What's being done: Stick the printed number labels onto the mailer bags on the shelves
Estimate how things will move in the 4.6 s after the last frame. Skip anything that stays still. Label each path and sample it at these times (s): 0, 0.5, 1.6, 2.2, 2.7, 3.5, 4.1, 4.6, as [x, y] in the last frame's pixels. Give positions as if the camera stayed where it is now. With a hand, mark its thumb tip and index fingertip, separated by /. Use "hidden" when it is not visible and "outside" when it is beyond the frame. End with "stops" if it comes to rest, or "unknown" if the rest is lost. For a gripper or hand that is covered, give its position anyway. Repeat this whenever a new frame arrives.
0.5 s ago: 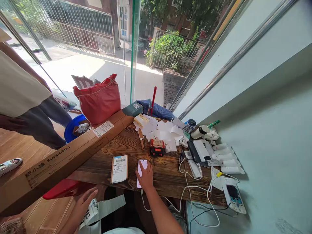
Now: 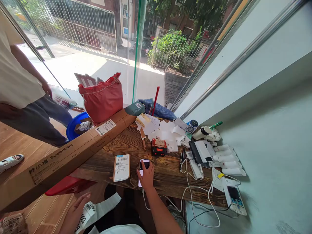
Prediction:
smartphone with charging cable: [144, 172] [144, 172] [134, 192] [128, 189] [127, 189] [128, 187] [128, 188] [135, 185]
strip of printed number labels: hidden [97, 210] [112, 212] [104, 211] [103, 211] [102, 208] [102, 205] [109, 200]
right hand: [138, 169]/[141, 160] [139, 181]/[151, 170] [135, 184]/[132, 181] [132, 173]/[123, 178] [131, 172]/[120, 176] [132, 171]/[121, 174] [132, 172]/[122, 175] [141, 170]/[131, 178]

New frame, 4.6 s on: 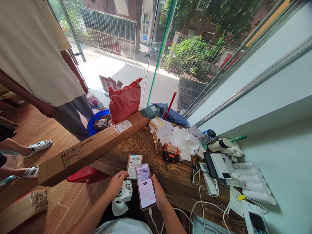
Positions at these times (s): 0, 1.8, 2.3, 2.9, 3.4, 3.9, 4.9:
smartphone with charging cable: [145, 186] hidden hidden [154, 177] [152, 177] [153, 169] [153, 179]
strip of printed number labels: [123, 195] hidden outside [199, 121] [185, 146] [180, 144] [180, 144]
left hand: [126, 171]/[129, 177] outside outside/[2, 156] [217, 112]/[207, 109] [175, 150]/[173, 144] [154, 158]/[152, 164] [146, 191]/[144, 161]

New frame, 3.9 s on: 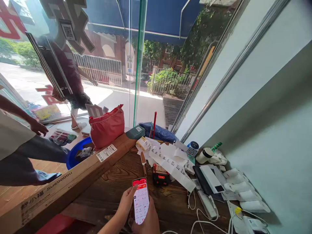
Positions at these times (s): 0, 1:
smartphone with charging cable: [141, 200] [136, 212]
left hand: [141, 185]/[140, 193] [129, 232]/[129, 191]
right hand: [137, 221]/[144, 195] [145, 211]/[138, 196]

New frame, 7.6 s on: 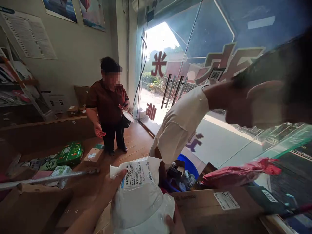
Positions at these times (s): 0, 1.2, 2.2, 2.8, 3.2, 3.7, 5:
white plastic mailer bag: [140, 195] outside outside outside outside outside outside
left hand: [125, 170]/[124, 172] outside outside outside outside outside outside
right hand: [166, 211]/[168, 201] outside outside outside outside outside outside

